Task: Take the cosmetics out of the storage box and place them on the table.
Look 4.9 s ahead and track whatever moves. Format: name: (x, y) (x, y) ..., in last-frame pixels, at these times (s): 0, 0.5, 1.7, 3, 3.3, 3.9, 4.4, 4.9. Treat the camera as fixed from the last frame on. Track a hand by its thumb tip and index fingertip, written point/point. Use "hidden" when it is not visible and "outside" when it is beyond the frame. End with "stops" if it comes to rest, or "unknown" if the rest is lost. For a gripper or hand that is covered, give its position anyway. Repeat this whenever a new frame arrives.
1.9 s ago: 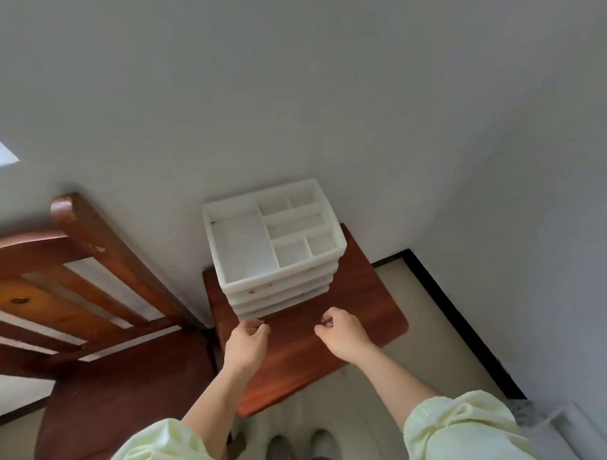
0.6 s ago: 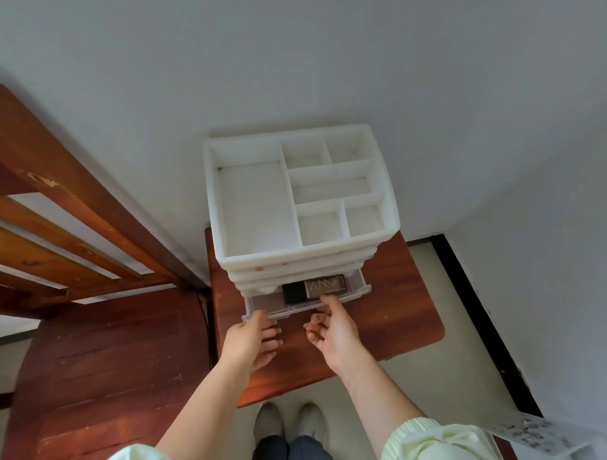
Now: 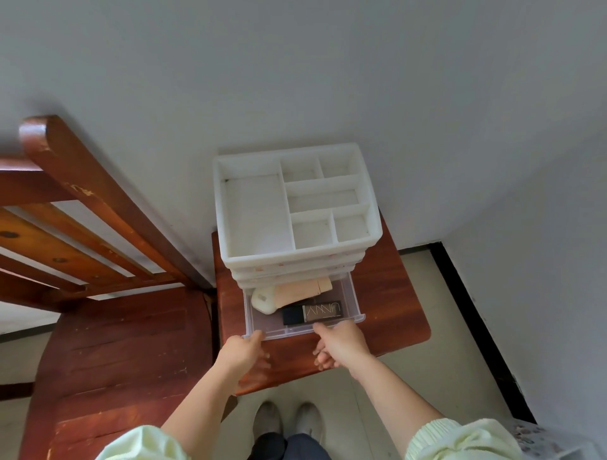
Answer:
foundation bottle with black cap: (313, 312) (323, 293) (383, 320) hidden hidden hidden hidden hidden
left hand: (262, 333)/(266, 356) (280, 298)/(287, 295) (294, 313)/(278, 334) unknown
right hand: (318, 326)/(315, 351) (328, 313)/(326, 299) (353, 324)/(371, 328) unknown

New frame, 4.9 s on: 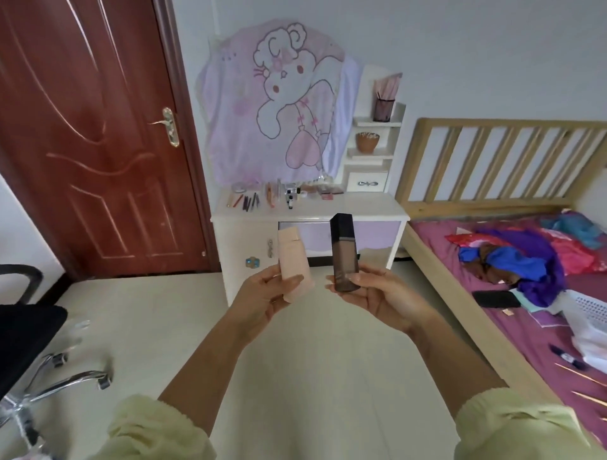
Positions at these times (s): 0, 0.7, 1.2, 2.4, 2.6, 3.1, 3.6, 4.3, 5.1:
foundation bottle with black cap: (344, 252) (347, 168) (352, 177) (364, 182) (365, 183) (365, 184) (365, 182) (365, 179) (363, 163)
peach cosmetic tube: (294, 263) (317, 171) (328, 178) (353, 176) (353, 178) (352, 183) (354, 179) (356, 173) (354, 163)
left hand: (297, 281)/(296, 267) (318, 184)/(318, 188) (330, 196)/(327, 194) (352, 189)/(351, 185) (353, 191)/(352, 187) (351, 196)/(350, 197) (350, 185)/(351, 182) (356, 185)/(352, 184) (282, 178)/(278, 177)
right hand: (349, 279)/(336, 270) (346, 180)/(341, 187) (347, 192)/(349, 192) (361, 193)/(360, 190) (362, 194)/(361, 191) (362, 195)/(361, 193) (362, 194)/(362, 192) (362, 191)/(362, 187) (295, 173)/(291, 168)

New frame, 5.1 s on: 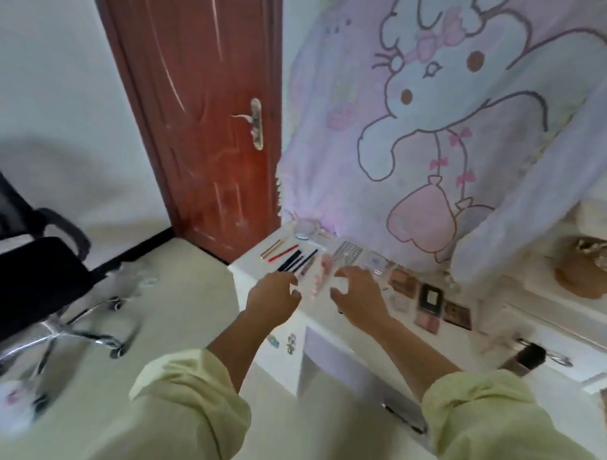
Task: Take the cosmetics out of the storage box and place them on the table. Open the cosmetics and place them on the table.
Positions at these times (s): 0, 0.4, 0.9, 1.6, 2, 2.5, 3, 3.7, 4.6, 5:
left hand: (296, 286)/(297, 277) (20, 390)/(32, 370) outside unknown
right hand: (331, 285)/(335, 267) (96, 360)/(105, 334) outside unknown

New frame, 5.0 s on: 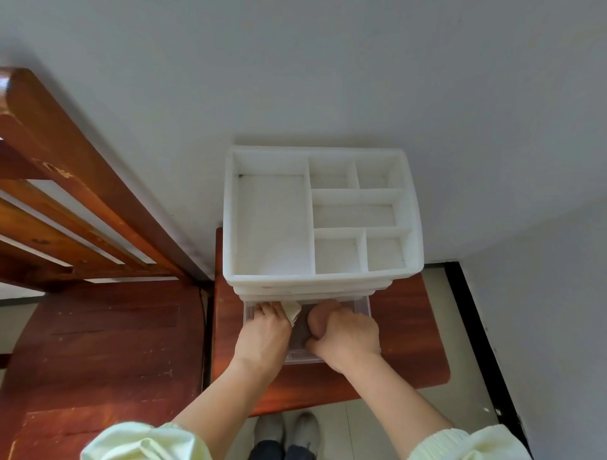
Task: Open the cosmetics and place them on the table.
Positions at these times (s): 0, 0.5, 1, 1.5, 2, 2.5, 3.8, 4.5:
clear plastic drawer: (300, 338) (300, 338) (308, 340) (309, 315) (303, 307) hidden hidden hidden
small white bottle: (290, 312) (294, 314) (298, 388) (292, 349) (308, 330) (503, 336) hidden hidden
pink rounded compact: (322, 318) (327, 318) (365, 380) (342, 348) (365, 326) outside hidden hidden
left hand: (274, 331)/(269, 297) (270, 331)/(282, 301) (298, 407)/(291, 372) (283, 353)/(281, 332) (314, 341)/(304, 320) (519, 366)/(493, 326) unknown
right hand: (307, 334)/(330, 319) (338, 328)/(331, 320) (353, 390)/(360, 388) (343, 353)/(342, 353) (362, 338)/(358, 329) outside/(606, 387) unknown

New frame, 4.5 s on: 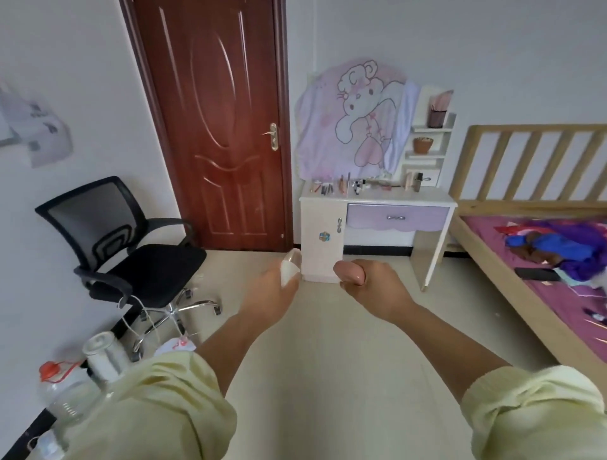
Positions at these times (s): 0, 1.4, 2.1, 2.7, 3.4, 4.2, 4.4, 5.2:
small white bottle: (289, 268) (421, 154) (420, 177) (413, 188) (411, 187) (418, 166) stops
pink rounded compact: (349, 272) (444, 164) (441, 177) (428, 189) (429, 191) (432, 159) (428, 155) (427, 151)
left hand: (297, 269)/(287, 271) (422, 155)/(421, 161) (423, 184)/(417, 185) (417, 193)/(408, 190) (415, 191)/(404, 190) (423, 158)/(425, 165) (423, 150)/(427, 162) (427, 149)/(429, 153)
right hand: (348, 284)/(354, 290) (446, 155)/(442, 160) (436, 174)/(436, 176) (425, 190)/(427, 187) (426, 192)/(429, 188) (430, 160)/(432, 157) (428, 153)/(428, 151) (427, 151)/(426, 154)

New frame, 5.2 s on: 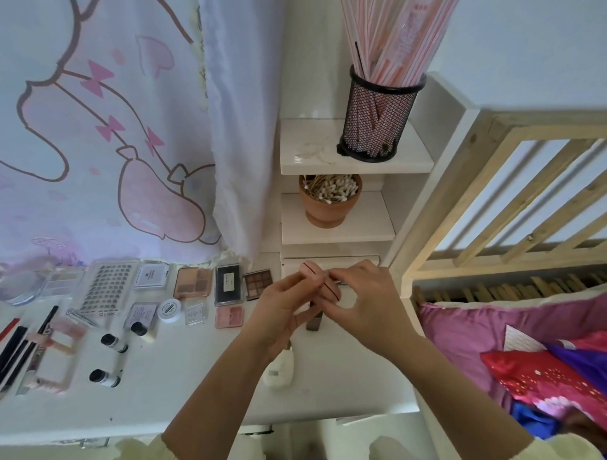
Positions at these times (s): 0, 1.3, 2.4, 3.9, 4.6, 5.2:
pink rounded compact: (320, 282) (324, 271) (311, 276) (312, 272) (316, 282) (325, 288)
left hand: (321, 277)/(331, 281) (298, 257)/(319, 264) (296, 253)/(321, 259) (295, 249)/(321, 265) (300, 257)/(329, 281) (312, 266)/(338, 282)
right hand: (318, 295)/(320, 282) (326, 284)/(328, 255) (318, 291)/(326, 259) (333, 279)/(334, 262) (327, 303)/(322, 293) (336, 306)/(331, 299)

